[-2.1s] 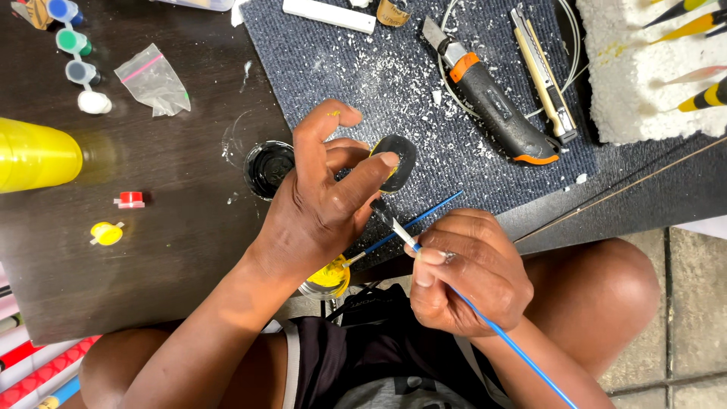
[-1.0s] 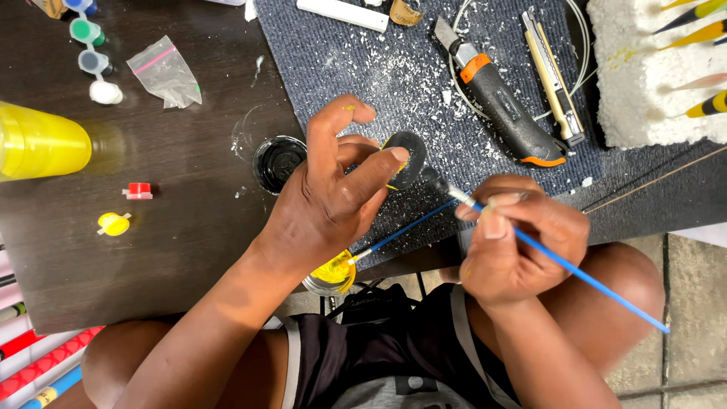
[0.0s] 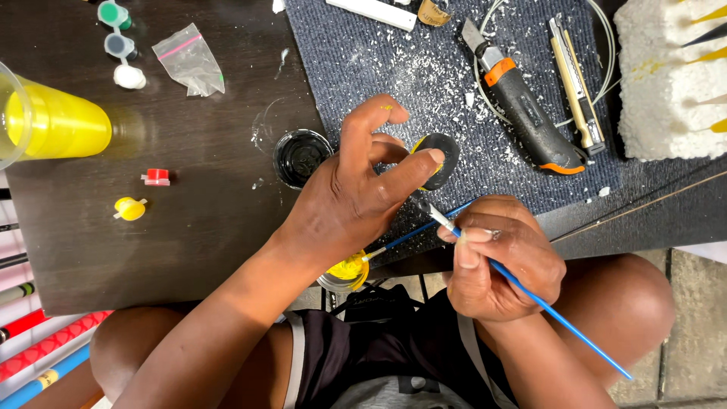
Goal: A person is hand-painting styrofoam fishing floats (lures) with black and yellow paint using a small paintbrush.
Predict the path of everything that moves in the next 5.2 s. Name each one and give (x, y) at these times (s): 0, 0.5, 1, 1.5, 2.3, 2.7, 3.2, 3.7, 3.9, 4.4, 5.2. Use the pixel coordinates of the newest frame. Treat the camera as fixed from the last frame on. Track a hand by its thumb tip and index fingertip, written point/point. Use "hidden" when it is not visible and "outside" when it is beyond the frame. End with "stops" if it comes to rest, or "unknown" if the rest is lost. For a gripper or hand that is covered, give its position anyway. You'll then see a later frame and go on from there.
black and yellow foam fishing float: (435, 161) (439, 161) (435, 160) (437, 160) (438, 160) (438, 160) (439, 161) (439, 159) (438, 160) (437, 159) (419, 173)
blue paintbrush with black-coated bristles: (520, 286) (538, 290) (540, 283) (517, 282) (510, 285) (521, 294) (508, 290) (510, 300) (502, 293) (530, 292) (592, 181)
left hand: (376, 164)/(428, 158) (377, 168)/(432, 159) (373, 169)/(430, 159) (369, 171)/(432, 159) (378, 171)/(432, 161) (373, 171)/(431, 160) (380, 170)/(431, 161) (376, 170)/(433, 160) (377, 167)/(432, 161) (374, 166)/(429, 160) (388, 181)/(416, 164)
right hand: (469, 248)/(465, 238) (503, 252)/(500, 244) (494, 241)/(488, 245) (472, 238)/(468, 239) (467, 240)/(462, 243) (479, 254)/(477, 246) (467, 244)/(463, 234) (477, 262)/(477, 253) (459, 247)/(457, 235) (487, 247)/(488, 237) (527, 168)/(539, 153)

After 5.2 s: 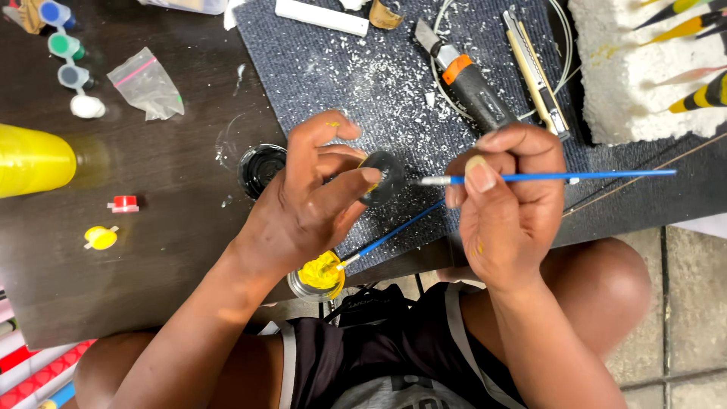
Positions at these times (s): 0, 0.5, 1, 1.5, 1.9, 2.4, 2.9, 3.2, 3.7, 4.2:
black and yellow foam fishing float: (381, 178) (380, 186) (371, 223) (335, 248) (294, 259) (335, 210) (288, 217) (290, 240) (300, 268) (300, 276)
blue paintbrush with black-coated bristles: (542, 176) (577, 174) (552, 231) (466, 257) (469, 299) (475, 311) (467, 300) outside (637, 323) (627, 307)
left hand: (354, 188)/(371, 172) (345, 183)/(380, 175) (336, 190)/(336, 218) (353, 283)/(255, 244) (345, 316)/(156, 266) (361, 326)/(367, 257) (322, 276)/(333, 252) (231, 264)/(244, 247) (203, 253)/(231, 233) (219, 254)/(244, 240)
right hand: (478, 168)/(491, 151) (519, 154)/(534, 140) (527, 183)/(506, 162) (390, 249)/(414, 231) (376, 279)/(411, 274) (385, 270)/(434, 273) (408, 251)/(421, 230) (723, 318)/(638, 250) (530, 314)/(490, 304) (544, 310)/(494, 290)

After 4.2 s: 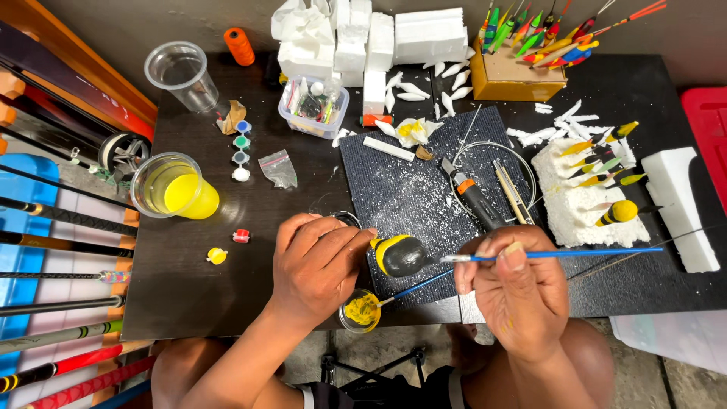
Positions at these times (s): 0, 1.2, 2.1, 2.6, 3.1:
black and yellow foam fishing float: (399, 254) (393, 220) (383, 210) (361, 198) (458, 123)
blue paintbrush with black-coated bristles: (543, 254) (519, 267) (564, 266) (519, 269) (583, 387)
left hand: (364, 236)/(373, 234) (367, 243)/(367, 252) (369, 245)/(369, 250) (362, 231)/(358, 230) (450, 179)/(448, 173)
right hand: (514, 258)/(494, 256) (486, 263)/(472, 250) (540, 253)/(524, 241) (481, 241)/(461, 233) (559, 358)/(531, 328)

